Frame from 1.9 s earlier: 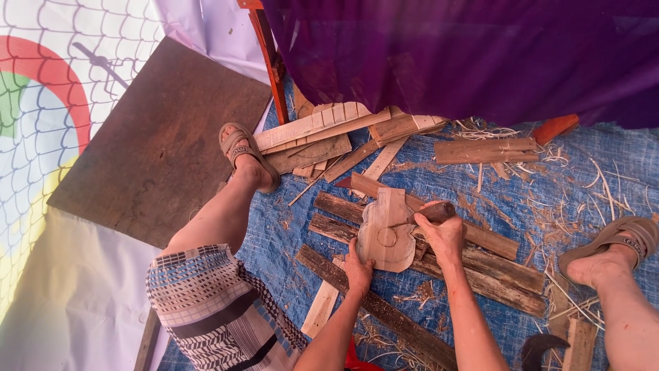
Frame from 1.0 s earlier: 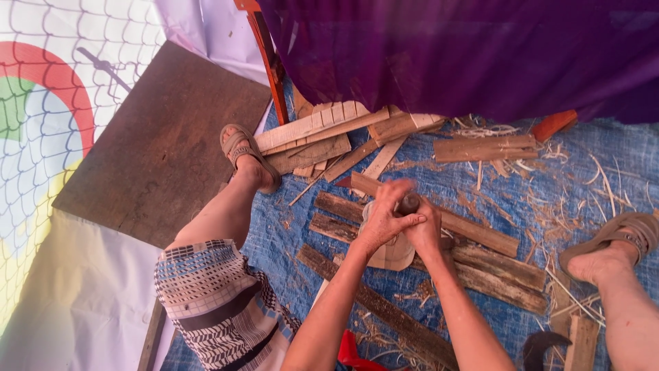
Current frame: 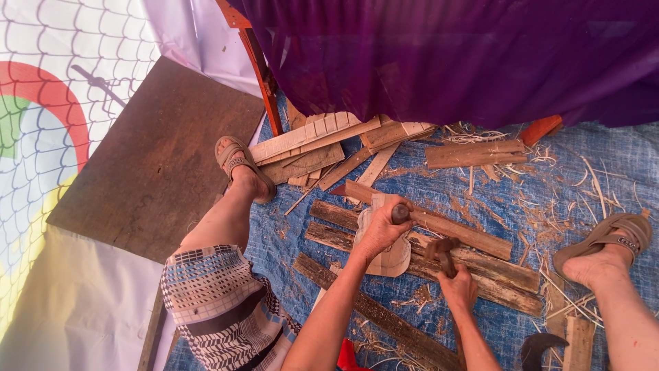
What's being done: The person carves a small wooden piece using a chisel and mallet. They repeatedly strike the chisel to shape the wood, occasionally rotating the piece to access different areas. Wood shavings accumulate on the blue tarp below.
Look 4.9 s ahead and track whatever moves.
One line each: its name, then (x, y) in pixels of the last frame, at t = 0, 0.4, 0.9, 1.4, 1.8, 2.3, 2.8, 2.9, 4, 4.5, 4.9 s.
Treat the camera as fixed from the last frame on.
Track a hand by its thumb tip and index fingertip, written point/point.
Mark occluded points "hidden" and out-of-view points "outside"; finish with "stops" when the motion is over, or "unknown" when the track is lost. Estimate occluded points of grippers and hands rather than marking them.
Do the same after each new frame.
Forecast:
scalloped flat wooden piece with a carved circle: (387, 247) (387, 247) (387, 247) (387, 247) (387, 247) (387, 247) (387, 247) (387, 247) (387, 247) (387, 247) (386, 226)
wooden-handled chisel: (396, 216) (396, 210) (400, 210) (400, 213) (399, 213) (399, 212) (400, 212) (400, 214) (401, 217) (389, 212) (383, 190)
claw hammer with wooden handle: (451, 283) (475, 262) (483, 244) (496, 239) (488, 254) (496, 239) (494, 237) (460, 254) (450, 246) (480, 290) (475, 322)
left hand: (415, 223)/(410, 214) (415, 214)/(408, 210) (417, 216)/(410, 213) (417, 217)/(411, 212) (416, 218)/(409, 212) (416, 217)/(407, 212) (417, 217)/(409, 212) (417, 216)/(408, 211) (416, 218)/(414, 214) (408, 217)/(395, 219) (403, 192)/(385, 199)
right hand: (440, 271)/(448, 270) (457, 218)/(454, 211) (455, 217)/(451, 214) (465, 212)/(450, 215) (459, 212)/(452, 219) (466, 211)/(463, 200) (470, 208)/(466, 221) (434, 218)/(438, 220) (425, 235)/(427, 216) (459, 267)/(462, 270) (413, 299)/(420, 285)

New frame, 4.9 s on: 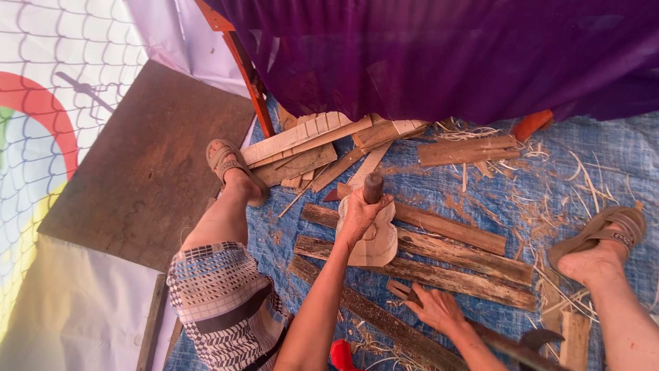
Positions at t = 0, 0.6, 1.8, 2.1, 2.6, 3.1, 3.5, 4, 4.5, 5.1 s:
scalloped flat wooden piece with a carved circle: (373, 235) (372, 249) (372, 249) (372, 249) (372, 249) (372, 249) (372, 249) (389, 232) (398, 228) (382, 236)
wooden-handled chisel: (372, 196) (384, 213) (386, 213) (385, 211) (385, 213) (388, 214) (386, 217) (366, 198) (358, 197) (329, 190)
claw hammer with wooden handle: (468, 325) (453, 287) (366, 274) hidden hidden hidden (410, 326) (454, 281) (430, 301) (430, 301)
left hand: (392, 198)/(374, 205) (404, 212)/(393, 212) (403, 213)/(396, 210) (403, 216)/(396, 211) (406, 216)/(398, 213) (402, 219)/(398, 213) (402, 219)/(394, 214) (389, 190)/(379, 199) (379, 182)/(372, 194) (330, 163)/(322, 172)
right hand: (407, 303)/(414, 287) (443, 254)/(441, 261) (427, 223)/(436, 228) (416, 226)/(425, 236) (409, 237)/(421, 237) (416, 231)/(432, 222) (421, 222)/(438, 206) (447, 275)/(462, 269) (406, 258)/(405, 243) (404, 272)/(402, 258)

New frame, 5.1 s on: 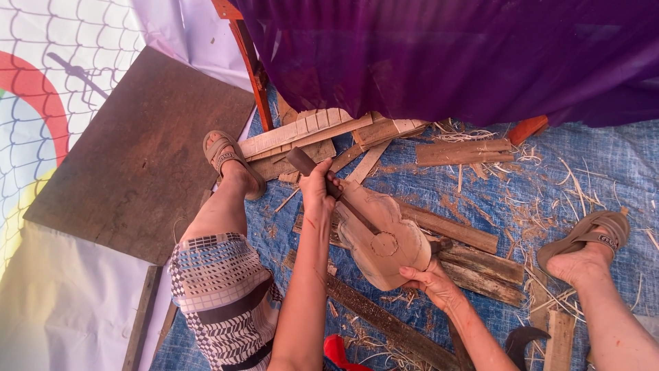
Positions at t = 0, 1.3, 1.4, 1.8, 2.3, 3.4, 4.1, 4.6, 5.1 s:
scalloped flat wooden piece with a carved circle: (381, 235) (384, 249) stops
wooden-handled chisel: (329, 188) (361, 205) (367, 207) (377, 210) (378, 210) (381, 211) (387, 214) (395, 215) (395, 221)
claw hammer with wooden handle: (454, 328) (454, 328) (454, 328) (454, 328) (454, 328) (454, 328) (448, 303) hidden (421, 323)
left hand: (332, 160)/(323, 169) (381, 197)/(371, 206) (386, 202)/(376, 210) (395, 209)/(383, 216) (397, 210)/(384, 218) (399, 212)/(386, 219) (407, 218)/(394, 222) (411, 221)/(403, 219) (411, 220)/(402, 224)
right hand: (401, 272)/(399, 258) (385, 277)/(381, 283) (390, 277)/(386, 284) (392, 275)/(388, 280) (395, 274)/(391, 280) (398, 275)/(394, 279) (436, 272)/(440, 271) (429, 236)/(435, 245) (436, 231)/(438, 222)

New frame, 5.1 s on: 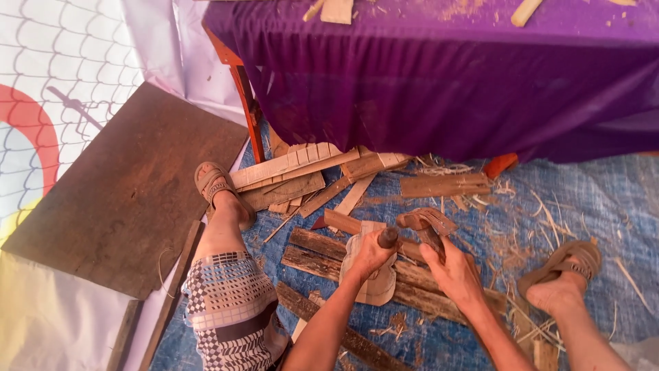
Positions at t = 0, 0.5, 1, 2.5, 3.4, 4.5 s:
claw hammer with wooden handle: (441, 258) (441, 257) (445, 260) (449, 258) (445, 269) (464, 279)
right hand: (426, 246)/(426, 238) (429, 250)/(431, 250) (425, 255)/(433, 257) (435, 245)/(433, 238) (423, 250)/(430, 252) (440, 239)/(445, 240)

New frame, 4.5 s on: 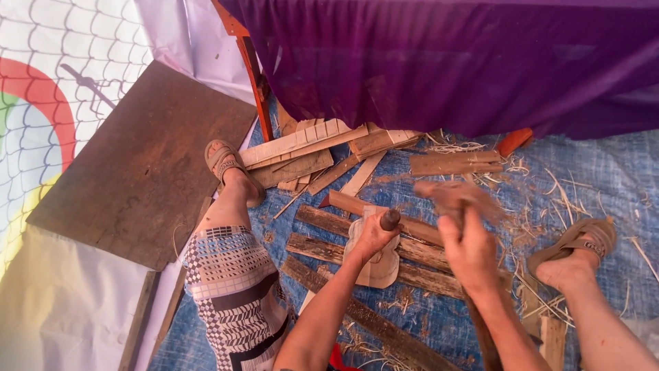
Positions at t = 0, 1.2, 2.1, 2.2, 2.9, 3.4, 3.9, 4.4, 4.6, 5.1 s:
scalloped flat wooden piece with a carved circle: (377, 259) (377, 259) (377, 259) (377, 259) (377, 259) (377, 259) (377, 259) (376, 239) (377, 239) (389, 238)
wooden-handled chisel: (387, 224) (392, 216) (394, 222) (394, 221) (393, 218) (395, 219) (393, 215) (389, 222) (389, 222) (427, 229)
claw hammer with wooden handle: (467, 258) (444, 250) (438, 239) (467, 246) (432, 245) (438, 241) (444, 257) (436, 301) stops
left hand: (403, 225)/(394, 223) (408, 222)/(403, 218) (405, 227)/(402, 221) (405, 226)/(402, 220) (406, 226)/(401, 222) (404, 224)/(401, 222) (407, 223)/(404, 218) (358, 242)/(350, 228) (360, 244)/(348, 230) (382, 243)/(369, 224)
right hand: (444, 217)/(450, 219) (430, 233)/(435, 227) (422, 219)/(433, 209) (437, 214)/(451, 221) (406, 228)/(415, 225) (421, 226)/(428, 212) (424, 230)/(429, 224) (434, 277)/(445, 293) (430, 278)/(446, 295) (417, 208)/(419, 219)

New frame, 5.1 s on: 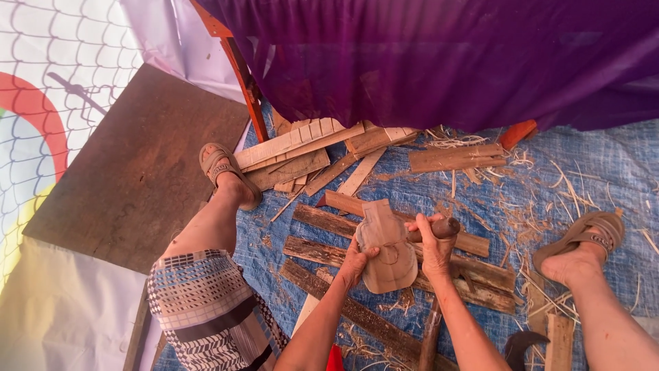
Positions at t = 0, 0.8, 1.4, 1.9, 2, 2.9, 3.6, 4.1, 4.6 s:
scalloped flat wooden piece with a carved circle: (387, 247) (389, 241) (405, 229) (421, 213) (423, 211) (418, 215) (384, 250) stops
wooden-handled chisel: (430, 232) (484, 235) (467, 236) (480, 232) (483, 233) (481, 244) (485, 239) (427, 231) (422, 233)
left hand: (383, 248)/(370, 228) (377, 217)/(382, 215) (391, 207)/(389, 200) (437, 240)/(381, 174) (439, 239)/(381, 172) (389, 219)/(386, 201) (370, 246)/(364, 231) (359, 262)/(347, 250) (354, 264)/(350, 250)
right hand: (417, 213)/(420, 224) (485, 218)/(492, 229) (436, 239)/(442, 224) (446, 225)/(463, 215) (447, 225)/(466, 214) (462, 223)/(471, 215) (488, 210)/(494, 211) (418, 221)/(428, 219) (415, 224)/(422, 221)

